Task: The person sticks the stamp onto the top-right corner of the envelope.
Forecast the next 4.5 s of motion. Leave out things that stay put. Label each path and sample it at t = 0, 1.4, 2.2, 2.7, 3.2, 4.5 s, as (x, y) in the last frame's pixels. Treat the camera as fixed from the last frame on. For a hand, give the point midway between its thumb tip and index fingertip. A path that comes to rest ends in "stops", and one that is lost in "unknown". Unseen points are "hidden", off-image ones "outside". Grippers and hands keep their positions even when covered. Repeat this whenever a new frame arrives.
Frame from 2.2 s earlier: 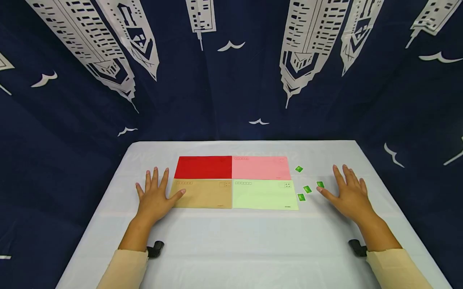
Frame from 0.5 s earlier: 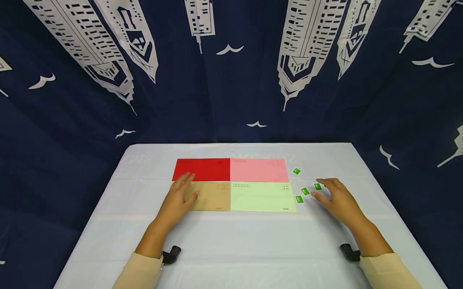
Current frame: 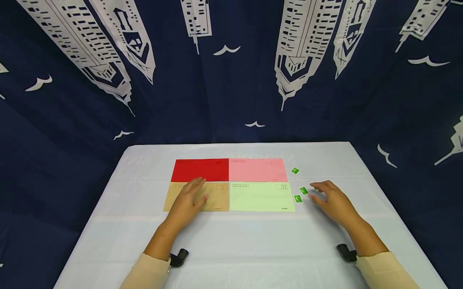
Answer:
left hand: (212, 188) (238, 199) (248, 205) (250, 207) stops
right hand: (315, 191) (307, 198) stops

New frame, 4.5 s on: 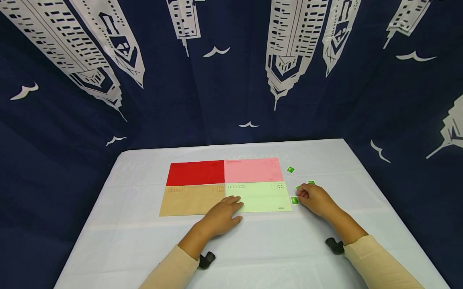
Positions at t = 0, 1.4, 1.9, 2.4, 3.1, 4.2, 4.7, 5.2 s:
green postage stamp: (294, 200) (295, 202) (296, 202) (296, 201) (295, 199) (289, 195) (285, 192) (282, 191)
right hand: (302, 198) (303, 200) (304, 200) (305, 199) (305, 196) (299, 191) (295, 189) (292, 187)

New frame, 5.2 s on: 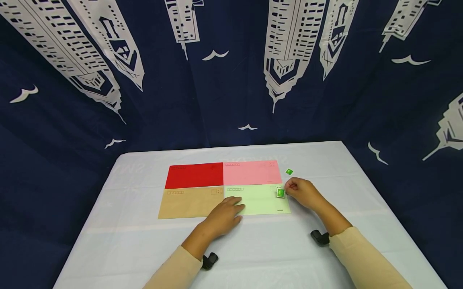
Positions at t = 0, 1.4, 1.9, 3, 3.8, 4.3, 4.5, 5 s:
right hand: (290, 189) (285, 187) (283, 185) (283, 186) (282, 186) (281, 185) (281, 185) (280, 191)

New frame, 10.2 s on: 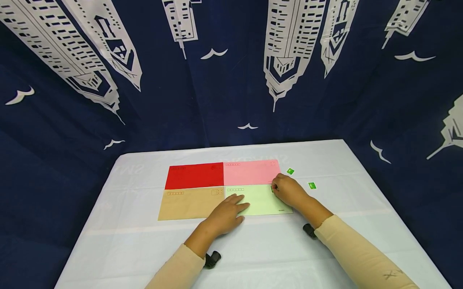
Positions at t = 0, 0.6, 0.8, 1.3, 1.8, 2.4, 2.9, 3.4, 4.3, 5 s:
right hand: (279, 190) (279, 190) (279, 190) (278, 188) (281, 182) (286, 179) (291, 181) (295, 184) (303, 188) (306, 190)

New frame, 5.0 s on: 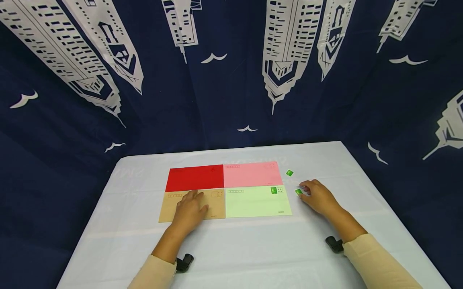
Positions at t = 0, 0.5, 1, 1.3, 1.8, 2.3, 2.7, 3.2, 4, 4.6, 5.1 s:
left hand: (210, 200) (204, 202) (201, 205) stops

